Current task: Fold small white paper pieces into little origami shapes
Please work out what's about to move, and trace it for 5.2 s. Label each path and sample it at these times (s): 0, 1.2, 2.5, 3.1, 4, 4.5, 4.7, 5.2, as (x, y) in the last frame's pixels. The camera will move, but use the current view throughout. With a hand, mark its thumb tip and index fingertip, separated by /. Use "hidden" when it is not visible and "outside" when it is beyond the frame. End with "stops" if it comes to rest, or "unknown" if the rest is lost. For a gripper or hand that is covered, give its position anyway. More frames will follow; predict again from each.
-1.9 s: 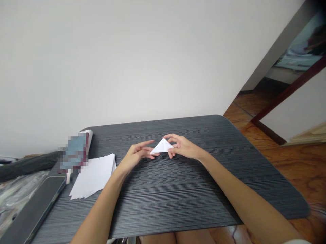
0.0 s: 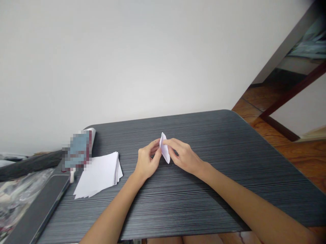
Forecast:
left hand: (162, 149)/(164, 140) (164, 151)/(166, 149) (165, 148)/(163, 145) (168, 150)/(167, 149) (165, 147)/(163, 155) (167, 150)/(164, 155) stops
right hand: (169, 149)/(159, 146) (169, 149)/(167, 153) (167, 151)/(166, 151) (166, 146)/(166, 146) (166, 147)/(169, 148) (167, 147)/(171, 152) (167, 149)/(169, 153) (168, 145)/(166, 142)

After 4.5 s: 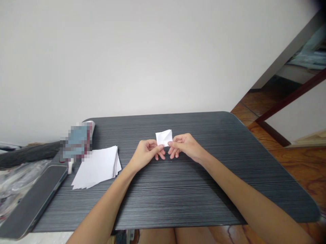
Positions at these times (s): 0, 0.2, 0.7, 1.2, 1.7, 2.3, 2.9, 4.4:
folded white origami paper: (164, 138) (164, 140) (165, 146) (165, 141) (157, 151) (160, 153) (161, 149) (163, 140)
left hand: (167, 146)/(164, 151) (167, 147)/(162, 153) (162, 142)/(163, 153) (166, 143)/(166, 141) (157, 142)/(160, 144) (158, 159)/(160, 152) (157, 152)/(163, 149) (157, 141)/(158, 141)
right hand: (167, 143)/(171, 148) (167, 145)/(169, 149) (168, 141)/(166, 138) (170, 139)/(169, 128) (169, 159)/(161, 146) (168, 154)/(163, 153) (167, 150)/(163, 151) (168, 140)/(168, 138)

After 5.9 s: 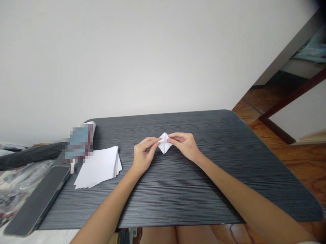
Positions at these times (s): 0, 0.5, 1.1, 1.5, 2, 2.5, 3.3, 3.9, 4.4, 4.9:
left hand: (159, 144)/(163, 141) (160, 144)/(162, 143) (159, 143)/(159, 138) (161, 144)/(161, 139) (160, 144)/(161, 147) (163, 145)/(163, 148) (162, 144)/(162, 146) (157, 140)/(156, 132) (157, 143)/(158, 134) (158, 143)/(159, 135)
right hand: (167, 141)/(166, 139) (166, 143)/(166, 143) (165, 144)/(165, 135) (164, 143)/(165, 142) (166, 141)/(167, 140) (165, 146)/(164, 145) (167, 147)/(164, 147) (169, 141)/(169, 139) (169, 142)/(170, 142) (168, 141)/(169, 139)

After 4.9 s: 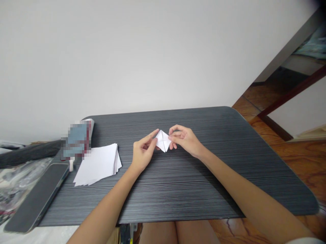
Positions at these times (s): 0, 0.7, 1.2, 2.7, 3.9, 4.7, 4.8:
folded white origami paper: (163, 141) (164, 138) (165, 140) (167, 144) (164, 148) (166, 143) (166, 143)
left hand: (158, 140)/(159, 132) (161, 141)/(163, 142) (162, 141)/(163, 138) (159, 145)/(161, 139) (163, 145)/(163, 146) (164, 147)/(163, 154) (164, 147)/(164, 150)
right hand: (167, 138)/(169, 136) (169, 137)/(165, 138) (169, 137)/(162, 139) (174, 140)/(168, 137) (172, 144)/(166, 146) (168, 143)/(165, 144) (167, 144)/(164, 145)

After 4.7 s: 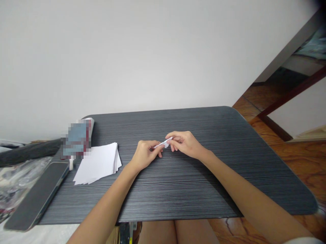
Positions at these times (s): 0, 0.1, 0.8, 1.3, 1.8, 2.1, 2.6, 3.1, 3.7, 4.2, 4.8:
left hand: (164, 146)/(163, 153) (164, 146)/(164, 149) (164, 146)/(167, 148) (163, 148)/(166, 137) (164, 147)/(164, 135) (162, 145)/(163, 136) (161, 142)/(162, 135) (161, 140)/(161, 129) (162, 139)/(162, 142) (163, 142)/(163, 143) (160, 134)/(164, 142)
right hand: (168, 142)/(165, 143) (167, 143)/(164, 144) (168, 140)/(166, 145) (164, 142)/(159, 135) (165, 143)/(157, 134) (165, 144)/(158, 133) (164, 143)/(160, 137) (167, 140)/(161, 136) (168, 139)/(163, 139) (170, 139)/(162, 139) (172, 136)/(165, 132)

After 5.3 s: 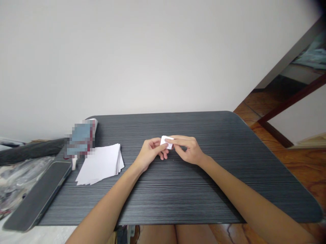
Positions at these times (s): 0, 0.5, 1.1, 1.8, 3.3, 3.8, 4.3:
left hand: (170, 144)/(170, 146) (169, 146)/(167, 149) (172, 150)/(170, 152) (169, 146)/(166, 158) (166, 146)/(170, 146) stops
right hand: (175, 145)/(164, 141) (169, 143)/(166, 140) (169, 143)/(169, 145) stops

